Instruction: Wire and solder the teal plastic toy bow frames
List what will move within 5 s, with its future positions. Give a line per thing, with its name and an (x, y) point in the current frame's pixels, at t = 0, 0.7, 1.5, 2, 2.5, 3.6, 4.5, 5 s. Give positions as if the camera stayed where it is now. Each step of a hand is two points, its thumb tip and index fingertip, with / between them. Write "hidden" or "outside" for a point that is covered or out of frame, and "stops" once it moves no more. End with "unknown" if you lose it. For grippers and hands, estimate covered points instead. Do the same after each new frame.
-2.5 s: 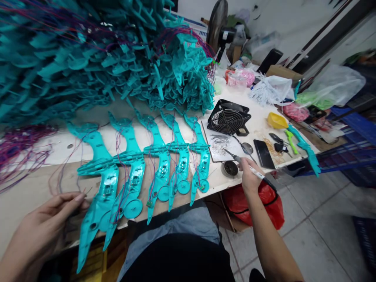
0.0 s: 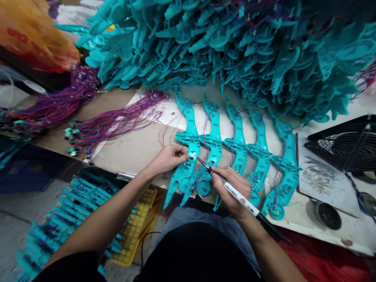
white-handled soldering iron: (236, 194) (248, 199) (236, 195) (241, 197) (245, 200) (244, 199) (241, 198) (237, 194)
right hand: (213, 173)/(210, 169) (224, 175)/(220, 170) (214, 174)/(210, 170) (218, 174)/(214, 170) (221, 176)/(218, 171) (220, 175)/(217, 170) (218, 176)/(215, 171) (214, 174)/(211, 169)

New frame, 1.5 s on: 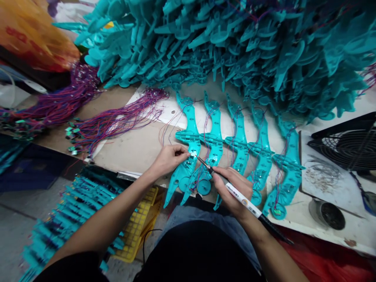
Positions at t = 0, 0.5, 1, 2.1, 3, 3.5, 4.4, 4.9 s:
white-handled soldering iron: (237, 194) (242, 197) (246, 200) (245, 199) (242, 197) (237, 194) (246, 196) (246, 201)
right hand: (214, 173)/(210, 169) (218, 174)/(214, 169) (222, 175)/(219, 170) (221, 174)/(217, 169) (219, 175)/(215, 170) (214, 174)/(211, 168) (223, 174)/(219, 168) (221, 178)/(217, 172)

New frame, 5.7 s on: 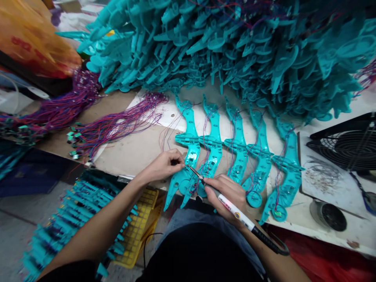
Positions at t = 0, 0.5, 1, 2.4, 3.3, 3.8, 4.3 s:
white-handled soldering iron: (230, 206) (254, 213) (297, 229) (263, 220) (276, 225) (295, 236) (290, 229)
left hand: (183, 165)/(183, 168) (183, 166)/(183, 168) (201, 163)/(196, 161) (204, 170)/(204, 173) (204, 170)/(204, 172) (209, 178)/(207, 180) (214, 163)/(212, 160)
right hand: (207, 187)/(203, 182) (226, 187)/(222, 180) (263, 193)/(263, 186) (236, 195)/(233, 191) (245, 197)/(245, 190) (259, 200)/(260, 194) (257, 197)/(258, 191)

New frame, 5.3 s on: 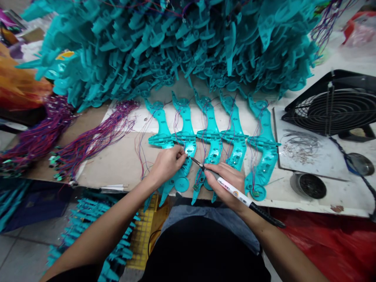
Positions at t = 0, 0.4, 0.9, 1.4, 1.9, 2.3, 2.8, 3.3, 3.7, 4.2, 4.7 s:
white-handled soldering iron: (230, 188) (230, 188) (228, 187) (233, 187) (232, 188) (258, 194) (289, 201) (291, 204) (287, 205) (280, 201) (271, 198)
left hand: (185, 154)/(184, 157) (185, 154)/(184, 157) (185, 154)/(184, 157) (185, 154)/(184, 157) (185, 155)/(184, 157) (185, 155)/(184, 158) (185, 156)/(185, 157) (208, 155)/(205, 151) (207, 156)/(206, 156) (212, 157)/(214, 155) (213, 154)/(212, 158)
right hand: (206, 171)/(203, 167) (206, 171)/(203, 166) (206, 171)/(202, 166) (210, 170)/(205, 165) (208, 171)/(204, 166) (229, 169)/(225, 162) (255, 171)/(252, 164) (257, 174)/(255, 167) (254, 176)/(252, 168) (250, 174)/(248, 168) (243, 175)/(240, 170)

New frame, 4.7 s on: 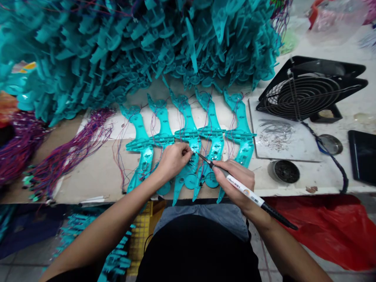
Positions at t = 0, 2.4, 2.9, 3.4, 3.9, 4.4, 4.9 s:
white-handled soldering iron: (240, 186) hidden outside outside outside outside outside
left hand: (190, 151)/(190, 154) (259, 179)/(251, 173) (354, 171)/(341, 166) outside outside outside outside
right hand: (215, 167)/(212, 163) outside outside outside outside outside outside

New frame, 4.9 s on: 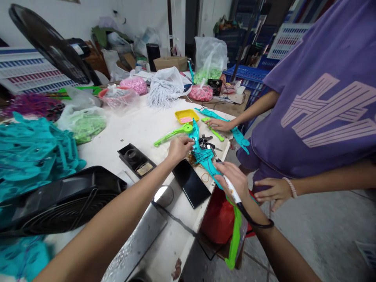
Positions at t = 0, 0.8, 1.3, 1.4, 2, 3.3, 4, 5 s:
white-handled soldering iron: (230, 186) (220, 158) (220, 158) (220, 158) (220, 158) (221, 158) (221, 164) (214, 153)
right hand: (215, 174)/(213, 163) (205, 147)/(203, 146) (205, 147)/(203, 145) (204, 147)/(202, 145) (204, 148)/(202, 145) (205, 146)/(203, 144) (207, 153)/(205, 149) (204, 148)/(201, 139)

